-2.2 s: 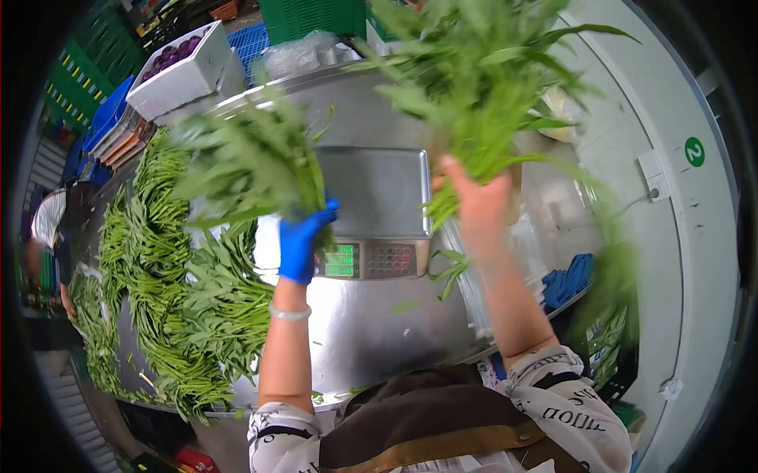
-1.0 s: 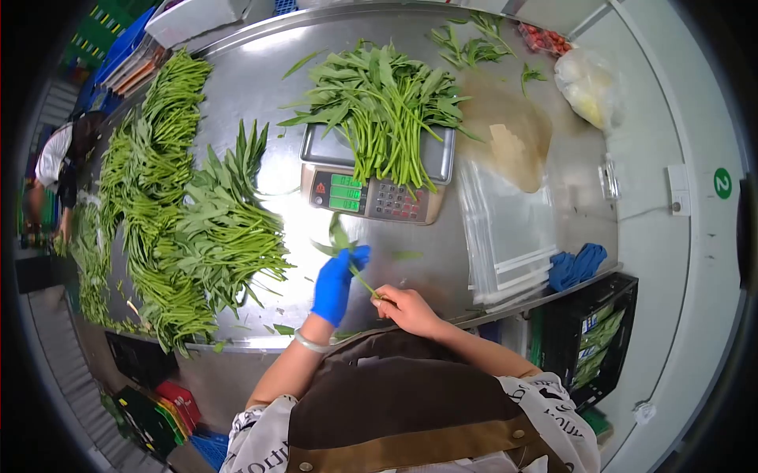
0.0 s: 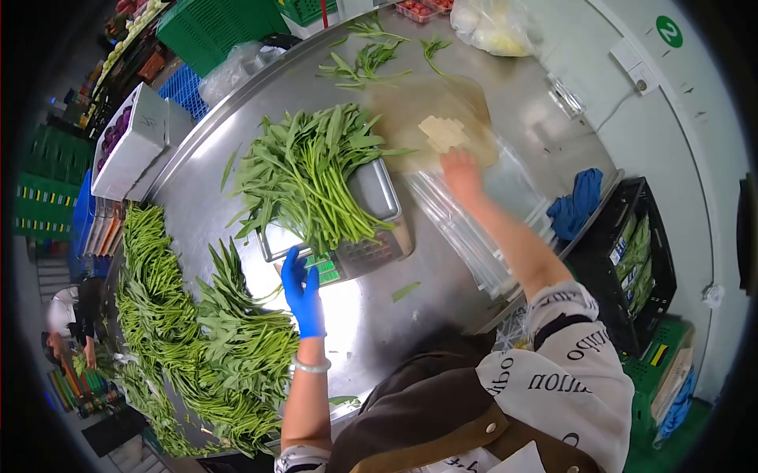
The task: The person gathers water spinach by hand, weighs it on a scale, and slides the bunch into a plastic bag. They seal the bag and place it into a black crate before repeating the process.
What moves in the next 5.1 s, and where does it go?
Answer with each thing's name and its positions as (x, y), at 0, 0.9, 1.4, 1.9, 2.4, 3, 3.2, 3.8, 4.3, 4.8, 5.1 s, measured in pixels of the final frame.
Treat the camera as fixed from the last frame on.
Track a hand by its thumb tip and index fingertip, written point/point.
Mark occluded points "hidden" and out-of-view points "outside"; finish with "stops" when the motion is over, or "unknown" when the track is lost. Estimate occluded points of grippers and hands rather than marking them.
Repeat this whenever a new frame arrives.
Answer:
bunch of water spinach: (314, 177) (314, 173) (449, 143) (470, 218) (470, 218) (489, 260) (487, 267) (489, 265) (498, 264) (521, 236) (577, 265)
tan translucent plastic sheet: (432, 122) (501, 218) (501, 218) (505, 257) (506, 265) (493, 288) (488, 291) (497, 282) (503, 276) (535, 238) (583, 264)
clear plastic bag with label: (480, 213) (480, 213) (480, 213) (480, 213) (480, 213) (480, 213) (480, 213) (480, 213) (480, 213) (480, 213) (477, 188)
left hand: (314, 271)/(294, 250) (277, 189)/(295, 189) (457, 198)/(445, 191) (436, 250)/(429, 247) (427, 247)/(418, 243) (463, 279)/(462, 270) (477, 305)/(471, 271) (480, 307)/(471, 262) (476, 305)/(477, 277) (496, 278)/(500, 262) (521, 220)/(519, 212)
right hand: (449, 171)/(445, 158) (329, 177)/(342, 171) (473, 206)/(471, 192) (516, 260)/(514, 252) (537, 251)/(535, 242) (488, 290)/(492, 283) (486, 293)/(488, 285) (508, 279)/(503, 271) (500, 303)/(489, 281) (549, 249)/(541, 212) (602, 272)/(589, 253)

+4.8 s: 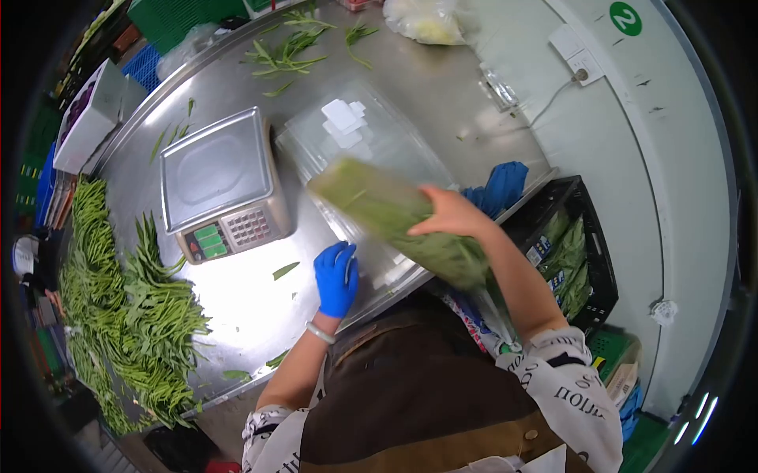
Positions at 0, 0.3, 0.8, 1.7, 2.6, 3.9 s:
bunch of water spinach: (403, 222) (476, 261) (456, 283) (453, 288) (405, 243) (357, 263)
tan translucent plastic sheet: (397, 222) (472, 260) (452, 276) (450, 286) (399, 237) (355, 259)
clear plastic bag with label: (367, 160) (366, 172) (371, 176) (374, 180) (393, 192) (362, 286)
left hand: (357, 262)/(357, 246) (410, 206)/(408, 198) (393, 220)/(394, 216) (391, 213)/(392, 211) (403, 212)/(383, 190) (276, 298)/(306, 309)
right hand: (416, 236)/(416, 196) (495, 269)/(487, 248) (480, 275)/(464, 275) (473, 284)/(459, 283) (424, 225)/(408, 231) (441, 265)/(441, 280)

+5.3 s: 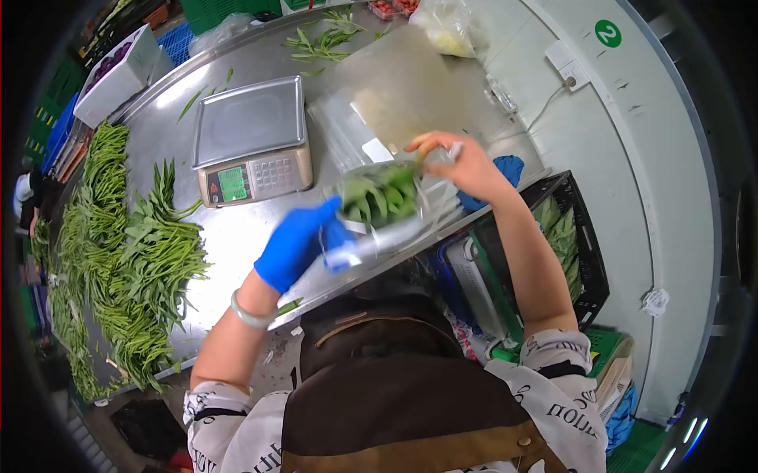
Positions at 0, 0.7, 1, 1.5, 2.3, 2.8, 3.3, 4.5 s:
bunch of water spinach: (379, 199) (395, 263) (403, 267) (393, 269) (400, 272) (391, 261) (442, 254) (600, 268)
tan translucent plastic sheet: (397, 95) (379, 101) stops
clear plastic bag with label: (379, 215) (397, 268) (407, 274) (397, 275) (400, 272) (391, 261) (442, 254) (600, 268)
left hand: (321, 187)/(338, 226) (371, 329)/(377, 331) (368, 332)/(376, 328) (376, 337)/(382, 333) (358, 326)/(362, 321) (339, 303)/(342, 304) (308, 272)/(321, 262) (564, 243)/(562, 235)
right hand: (429, 166)/(417, 147) (445, 301)/(440, 295) (402, 343)/(401, 335) (438, 343)/(438, 338) (438, 284)/(438, 288) (439, 280)/(440, 270) (450, 254)/(446, 242) (586, 288)/(577, 287)

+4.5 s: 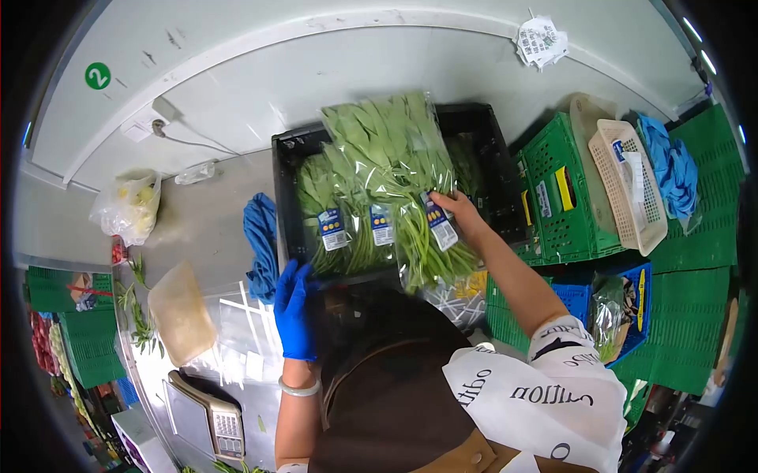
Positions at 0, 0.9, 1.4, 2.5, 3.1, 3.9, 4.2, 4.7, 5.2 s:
bunch of water spinach: (397, 177) (392, 196) (265, 390) hidden hidden hidden hidden hidden hidden
clear plastic bag with label: (397, 177) (392, 196) (265, 390) hidden hidden hidden hidden hidden hidden
left hand: (300, 284)/(298, 265) (304, 394)/(306, 386) outside/(308, 470) outside outside outside outside outside outside
right hand: (430, 197)/(429, 196) (392, 195)/(387, 170) (259, 424)/(248, 422) outside outside outside outside outside outside

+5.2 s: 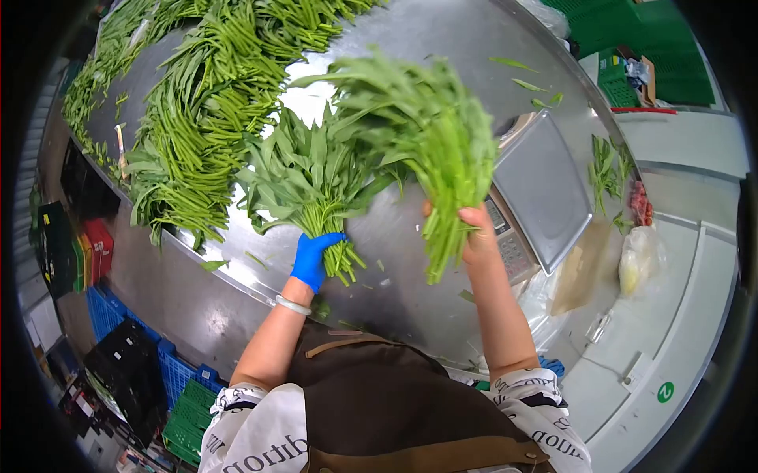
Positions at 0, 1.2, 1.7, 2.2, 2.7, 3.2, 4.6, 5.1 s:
tan translucent plastic sheet: (585, 266) (585, 266) (585, 266) (585, 266) (585, 266) (585, 266) (581, 265) (557, 317)
bunch of water spinach: (432, 148) (549, 180) stops
smaller bunch of water spinach: (310, 189) (358, 201) (355, 212) (278, 181) (307, 182) stops
few water spinach stalks: hidden hidden hidden (449, 255) (426, 238) (401, 246) hidden hidden
left hand: (338, 236)/(336, 222) (363, 251)/(362, 236) (365, 262)/(368, 252) (320, 241)/(320, 227) (327, 279)/(312, 258) (378, 277)/(385, 274) (368, 237)/(365, 215) (452, 249)/(445, 223)
right hand: (464, 212)/(441, 183) (377, 268)/(380, 260) (376, 275)/(378, 274) (446, 288)/(438, 282) (423, 289)/(419, 293) (420, 294)/(423, 288) (550, 301)/(559, 296) (530, 335)/(534, 319)

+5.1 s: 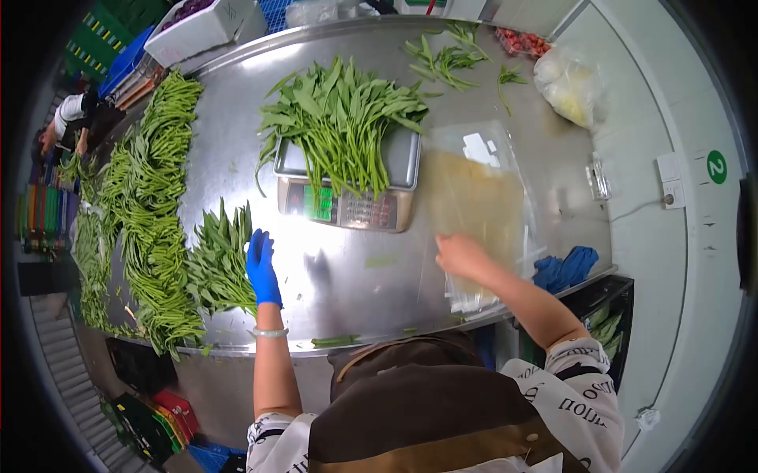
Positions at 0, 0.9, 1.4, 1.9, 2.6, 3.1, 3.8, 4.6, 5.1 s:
tan translucent plastic sheet: (474, 213) (460, 214) (460, 214) (460, 214) (478, 273) (489, 267) (461, 274) (554, 261) (532, 370)
bunch of water spinach: (340, 124) (344, 116) (348, 117) (468, 145) (495, 224) (495, 224) (476, 269) (552, 264) (534, 370)
left hand: (267, 242)/(260, 230) (330, 131)/(308, 130) (315, 118)/(310, 124) (449, 196)/(446, 190) (406, 257)/(400, 248) (438, 250)/(439, 241) (442, 309)/(443, 265) (472, 290)/(485, 270) (479, 205)/(492, 198)
right hand: (444, 252)/(443, 236) (355, 188)/(356, 188) (379, 135)/(389, 135) (464, 212)/(467, 201) (514, 275)/(516, 270) (528, 255)/(526, 251) (452, 300)/(454, 297) (558, 275)/(568, 241) (539, 375)/(541, 353)

